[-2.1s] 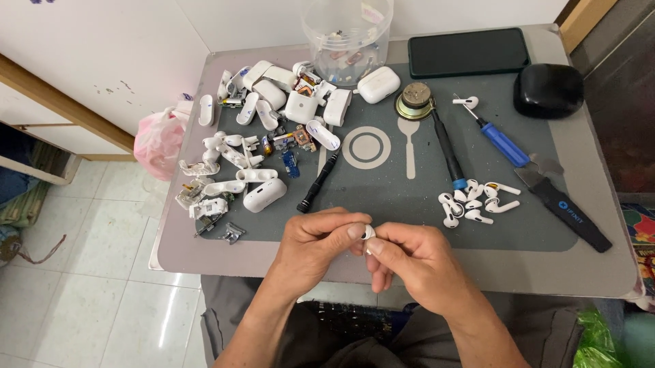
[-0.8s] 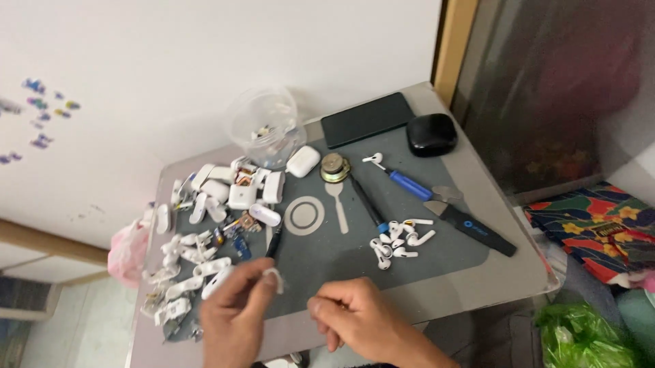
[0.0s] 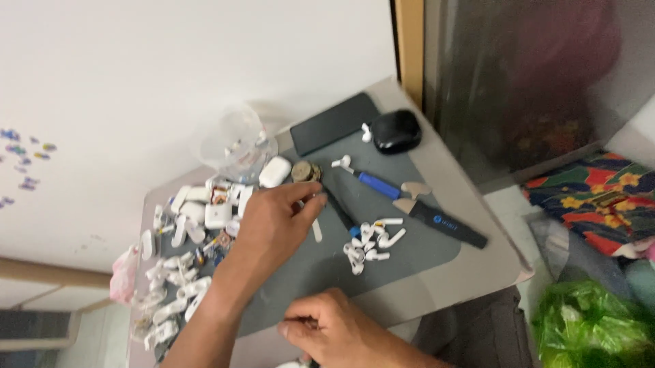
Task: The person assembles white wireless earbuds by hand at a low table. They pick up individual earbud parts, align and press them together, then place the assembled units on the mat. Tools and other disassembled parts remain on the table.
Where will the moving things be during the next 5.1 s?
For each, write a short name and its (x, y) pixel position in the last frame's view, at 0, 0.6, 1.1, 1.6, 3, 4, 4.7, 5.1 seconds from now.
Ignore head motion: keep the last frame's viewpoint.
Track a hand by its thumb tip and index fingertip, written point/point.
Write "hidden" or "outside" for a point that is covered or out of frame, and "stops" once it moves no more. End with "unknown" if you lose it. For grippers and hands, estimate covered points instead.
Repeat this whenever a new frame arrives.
white earbud body with yellow interior: hidden hidden (293, 266) (295, 289) hidden (314, 287) (311, 283) (317, 282)
white earbud front cap: (361, 254) (361, 254) (361, 254) (361, 254) (361, 251) (302, 294) (298, 280) (306, 284)
left hand: (321, 199)/(323, 196) (347, 258)/(355, 247) (286, 273)/(295, 258) (286, 278)/(297, 286) (358, 256)/(351, 247) (291, 289)/(299, 284) (292, 288)/(291, 272) (299, 294)/(300, 279)
right hand: (283, 327)/(304, 346) outside (303, 290)/(302, 271) (307, 290)/(299, 282) outside (323, 292)/(315, 280) (318, 290)/(314, 280) (318, 288)/(314, 278)

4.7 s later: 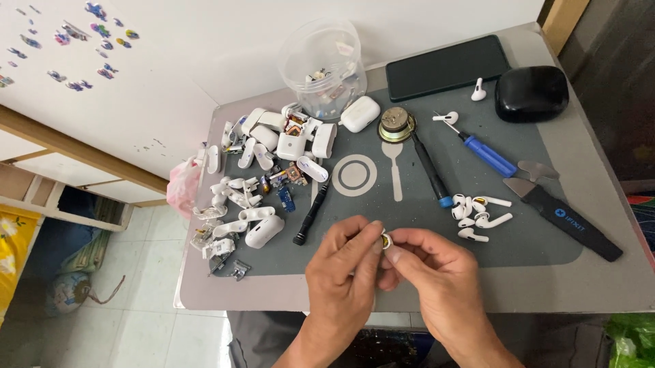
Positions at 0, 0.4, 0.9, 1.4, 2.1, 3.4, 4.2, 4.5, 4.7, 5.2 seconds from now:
white earbud body with yellow interior: (386, 242) (393, 243) (387, 244) (383, 250) (387, 258) (381, 255) (386, 259) (384, 258) (381, 260) (372, 267)
white earbud front cap: (381, 236) (390, 242) (383, 246) (376, 249) (381, 257) (377, 251) (382, 256) (378, 254) (375, 256) (367, 260)
left hand: (377, 243)/(382, 226) (386, 252)/(392, 236) (384, 255)/(383, 240) (380, 259)/(377, 246) (381, 269)/(382, 250) (373, 252)/(377, 243) (381, 262)/(384, 255) (380, 264)/(380, 253) (375, 265)/(376, 255) (362, 260)/(372, 258)
right hand: (392, 251)/(388, 240) (394, 249)/(389, 238) (396, 253)/(391, 240) (390, 261)/(387, 245) (389, 264)/(378, 276) (385, 262)/(379, 279) (386, 265)/(385, 285) (384, 267)/(381, 284) (382, 271)/(380, 286) (377, 274)/(375, 275)

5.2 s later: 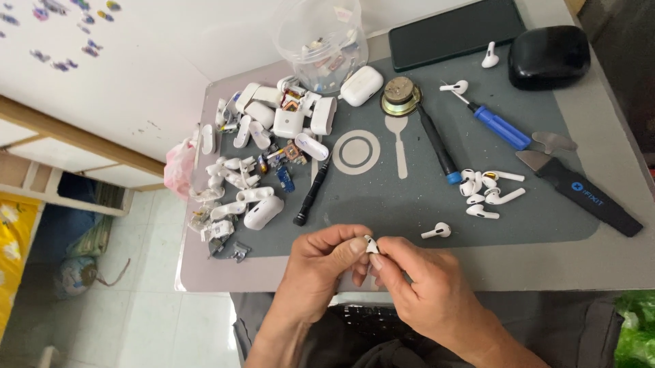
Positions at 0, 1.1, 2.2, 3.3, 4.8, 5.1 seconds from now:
left hand: (363, 242)/(373, 239) (365, 250)/(364, 225) (368, 253)/(370, 237) (370, 253)/(371, 234) (366, 251)/(375, 236) (369, 258)/(374, 241)
right hand: (378, 256)/(377, 256) (379, 252)/(374, 250) (380, 255)/(384, 274) (381, 256)/(382, 272) (381, 257)/(381, 275) (380, 260)/(387, 282)

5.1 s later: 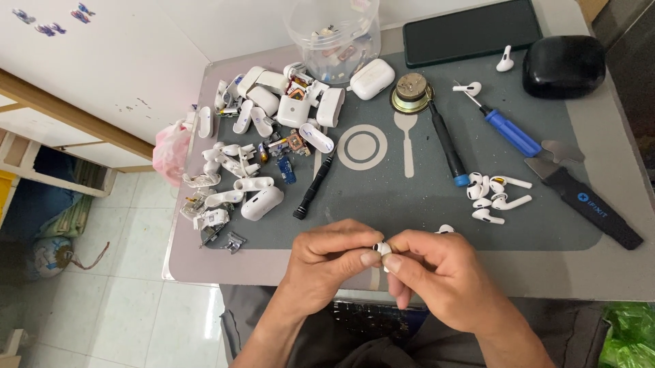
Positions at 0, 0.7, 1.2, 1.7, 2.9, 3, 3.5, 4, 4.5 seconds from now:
white earbud front cap: (377, 247) (379, 240) (374, 234) (376, 234) (367, 234) (373, 244) (377, 244) stops
left hand: (375, 258)/(380, 240) (377, 252)/(380, 236) (375, 239)/(376, 232) (378, 239)/(380, 233) (370, 240)/(371, 231) (375, 249)/(380, 236) (374, 243)/(382, 244) (385, 248)/(386, 244) (373, 248)/(377, 267)
right hand: (386, 260)/(391, 283) (388, 254)/(390, 278) (385, 249)/(387, 272) (385, 249)/(385, 272) (396, 249)/(397, 271) (397, 249)/(397, 271) (401, 248)/(399, 271) (396, 248)/(389, 266) (390, 251)/(387, 273)

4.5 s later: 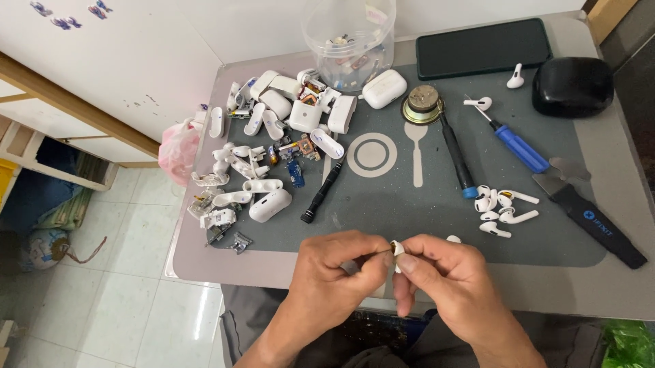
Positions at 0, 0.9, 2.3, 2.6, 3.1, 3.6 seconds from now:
white earbud body with yellow interior: (398, 249) (400, 251) (393, 257) (391, 261) (393, 266) (392, 256)
white earbud front cap: (392, 249) (387, 248) (385, 252) (383, 257) (386, 262) (386, 251)
left hand: (385, 254)/(388, 273) (389, 256)/(390, 247) (383, 263)/(388, 243) (381, 268)/(386, 248) (384, 273)/(389, 252) (384, 263)/(388, 245)
right hand: (401, 258)/(396, 280) (401, 258)/(397, 280) (394, 265)/(393, 287) (393, 272)/(393, 291) (394, 272)/(392, 292) (391, 263)/(386, 285)

